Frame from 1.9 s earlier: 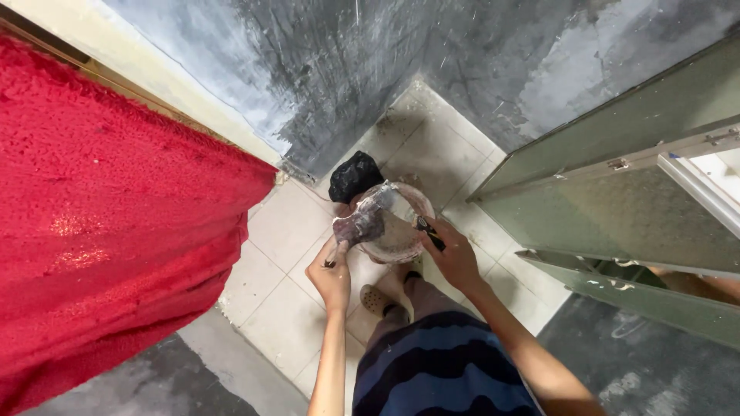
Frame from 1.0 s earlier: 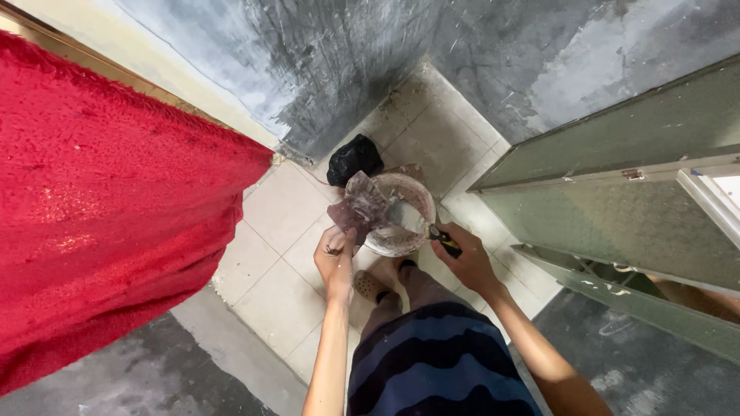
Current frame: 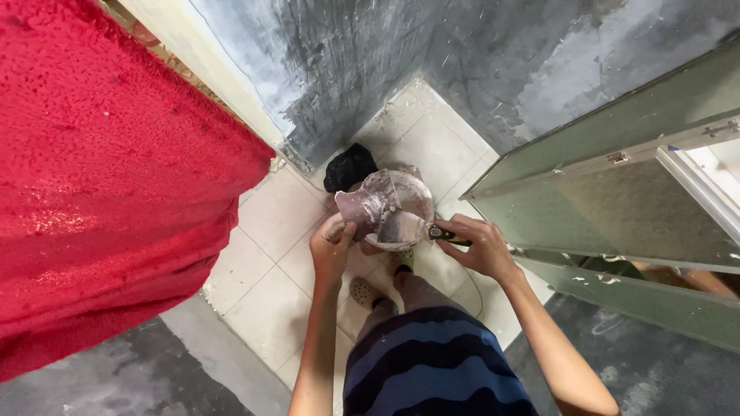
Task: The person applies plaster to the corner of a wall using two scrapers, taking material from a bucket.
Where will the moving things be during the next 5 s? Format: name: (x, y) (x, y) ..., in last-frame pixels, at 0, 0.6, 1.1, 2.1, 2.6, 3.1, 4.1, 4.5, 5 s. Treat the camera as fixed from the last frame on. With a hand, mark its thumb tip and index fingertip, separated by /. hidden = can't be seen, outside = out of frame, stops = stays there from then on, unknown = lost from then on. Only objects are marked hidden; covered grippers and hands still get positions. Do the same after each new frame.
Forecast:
maroon plastic scraper: (363, 205) (365, 227) (380, 217) (355, 189) (394, 193) (401, 206) (380, 214) (345, 174) outside
metal putty knife with black and yellow handle: (425, 231) (426, 245) (453, 215) (473, 195) (450, 199) (434, 216) (430, 227) (443, 159) outside
left hand: (353, 223)/(352, 211) (345, 240)/(349, 226) (365, 250)/(377, 232) (347, 214)/(348, 203) (392, 220)/(385, 213) (399, 233)/(392, 214) (370, 244)/(370, 227) (341, 201)/(332, 189) outside
right hand: (439, 241)/(434, 223) (442, 256)/(438, 238) (433, 255)/(446, 252) (461, 222)/(472, 218) (445, 217)/(444, 219) (430, 233)/(429, 234) (430, 245)/(427, 243) (461, 179)/(438, 184) outside

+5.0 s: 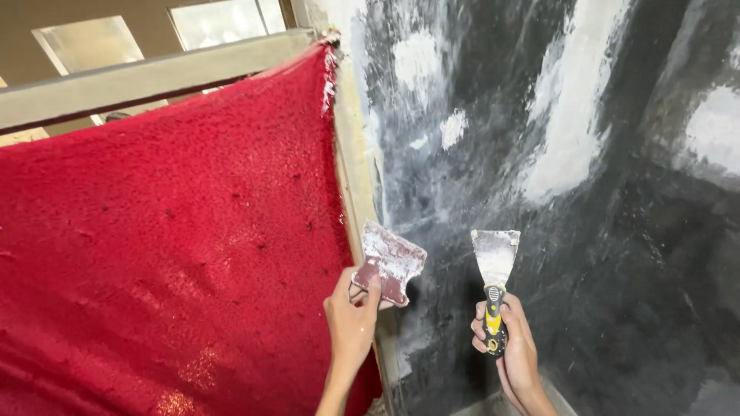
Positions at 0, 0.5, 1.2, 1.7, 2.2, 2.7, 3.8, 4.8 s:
maroon plastic scraper: (390, 263) (284, 127) (229, 29) (236, 20) (233, 14) (235, 23) (232, 28) (235, 50)
metal putty knife with black and yellow handle: (495, 285) (424, 193) (366, 94) (327, 47) (335, 53) (344, 41) (345, 39) (390, 111)
left hand: (377, 278)/(375, 270) (270, 141)/(271, 137) (216, 44)/(218, 33) (224, 40)/(222, 34) (219, 33)/(210, 17) (222, 39)/(214, 25) (219, 41)/(212, 30) (225, 75)/(217, 67)
right hand: (503, 307)/(486, 295) (398, 216)/(414, 205) (355, 116)/(372, 92) (331, 71)/(335, 36) (343, 73)/(341, 39) (350, 64)/(353, 28) (342, 63)/(358, 29) (383, 135)/(402, 107)

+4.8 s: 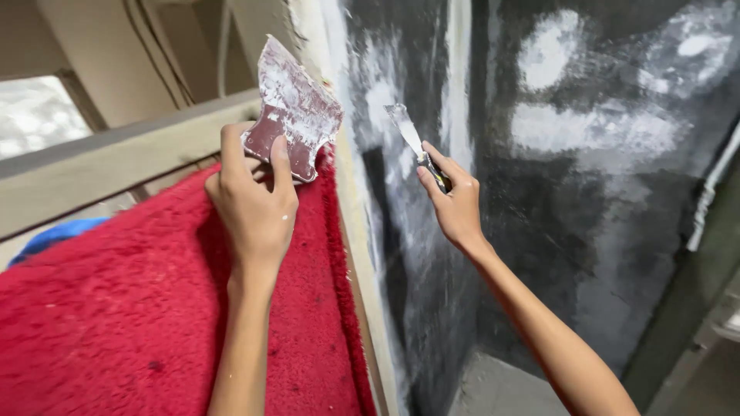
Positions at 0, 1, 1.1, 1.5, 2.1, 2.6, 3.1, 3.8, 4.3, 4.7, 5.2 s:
maroon plastic scraper: (293, 112) outside outside outside outside outside outside (469, 306) (324, 109) (214, 26) (211, 27)
metal putty knife with black and yellow handle: (417, 150) outside outside outside outside outside outside (535, 313) (424, 147) (348, 72) (335, 77)
left hand: (278, 141)/(263, 135) outside outside outside outside outside outside (464, 317)/(455, 314) (308, 122)/(292, 111) (194, 32)/(178, 33) (194, 37)/(180, 35)
right hand: (419, 172)/(425, 145) outside outside outside outside outside outside (561, 318)/(554, 325) (439, 174)/(432, 149) (364, 97)/(363, 66) (349, 100)/(348, 72)

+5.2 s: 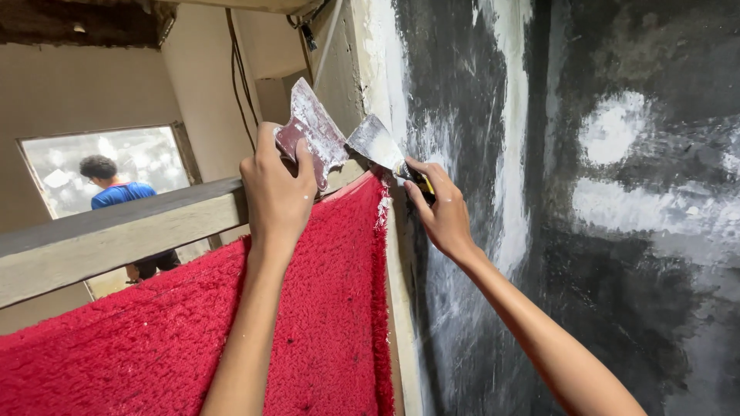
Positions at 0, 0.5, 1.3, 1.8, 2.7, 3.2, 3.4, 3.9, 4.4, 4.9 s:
maroon plastic scraper: (311, 133) (309, 135) (304, 136) (309, 139) (312, 139) (314, 139) (313, 139) (304, 140) (300, 142) (301, 149)
metal putty knife with black and yellow handle: (398, 165) (402, 169) (384, 177) (389, 179) (404, 163) (404, 169) (391, 163) (383, 172) (388, 172) (405, 180)
left hand: (299, 140)/(289, 138) (295, 145)/(287, 141) (292, 148)/(288, 145) (297, 150)/(291, 147) (297, 152)/(289, 144) (301, 149)/(293, 145) (299, 149)/(293, 146) (292, 152)/(284, 147) (286, 156)/(278, 153) (288, 162)/(279, 155)
right hand: (407, 184)/(409, 161) (410, 192)/(415, 171) (389, 200)/(395, 180) (393, 203)/(401, 183) (412, 181)/(416, 164) (409, 186)/(414, 169) (396, 184)/(401, 167) (391, 193)/(397, 178) (394, 192)/(400, 178) (413, 198)/(417, 180)

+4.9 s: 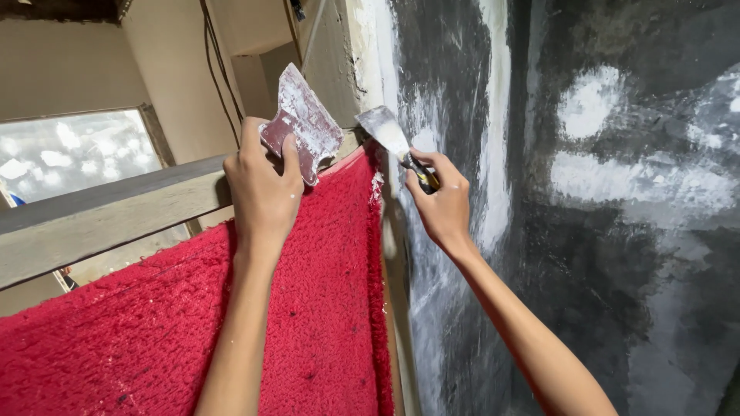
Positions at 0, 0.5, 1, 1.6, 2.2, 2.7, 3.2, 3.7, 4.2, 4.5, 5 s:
maroon plastic scraper: (301, 122) (443, 259) outside (497, 326) (311, 97) (289, 100) (280, 103) (284, 105) stops
metal putty knife with black and yellow handle: (401, 154) (525, 298) outside (576, 353) (391, 118) (362, 136) (354, 153) (361, 151) (388, 133) (396, 128) (398, 132)
left hand: (287, 136)/(278, 130) (431, 266)/(422, 261) outside (489, 336)/(480, 331) (300, 107)/(286, 99) (281, 112)/(271, 107) (270, 115)/(263, 112) (272, 117)/(265, 113) stops
right hand: (411, 171)/(414, 153) (545, 309)/(531, 312) outside (598, 369)/(584, 364) (399, 142)/(401, 124) (364, 156)/(374, 142) (353, 177)/(363, 165) (365, 173)/(373, 161) (403, 147)/(398, 146) (411, 140)/(404, 137) (403, 151)/(406, 135)

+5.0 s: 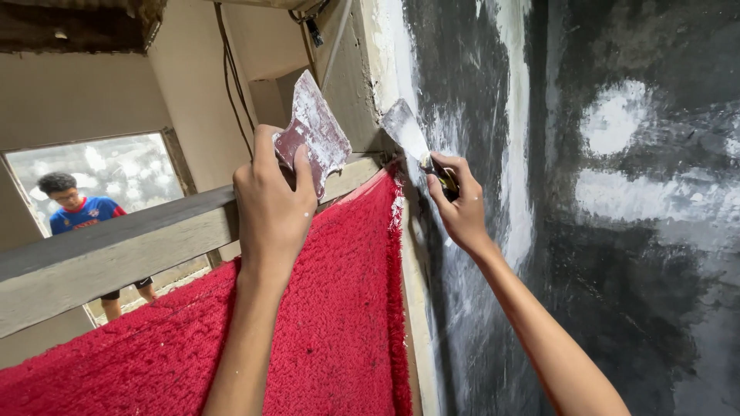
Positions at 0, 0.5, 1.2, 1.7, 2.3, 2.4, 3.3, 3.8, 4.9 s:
maroon plastic scraper: (312, 133) (313, 134) (311, 132) (307, 131) (313, 130) (311, 131) (484, 272) outside outside
metal putty knife with black and yellow handle: (423, 156) (416, 161) (422, 161) (411, 158) (413, 160) (412, 163) (562, 317) outside outside
left hand: (299, 145)/(290, 143) (299, 146)/(290, 142) (299, 148)/(291, 143) (296, 147)/(289, 142) (295, 149)/(287, 131) (296, 148)/(290, 133) (474, 286)/(463, 279) outside outside
right hand: (429, 176)/(432, 160) (421, 178)/(425, 165) (425, 181)/(430, 168) (418, 177)/(424, 165) (416, 180)/(424, 168) (416, 180)/(424, 170) (607, 334)/(603, 336) outside outside

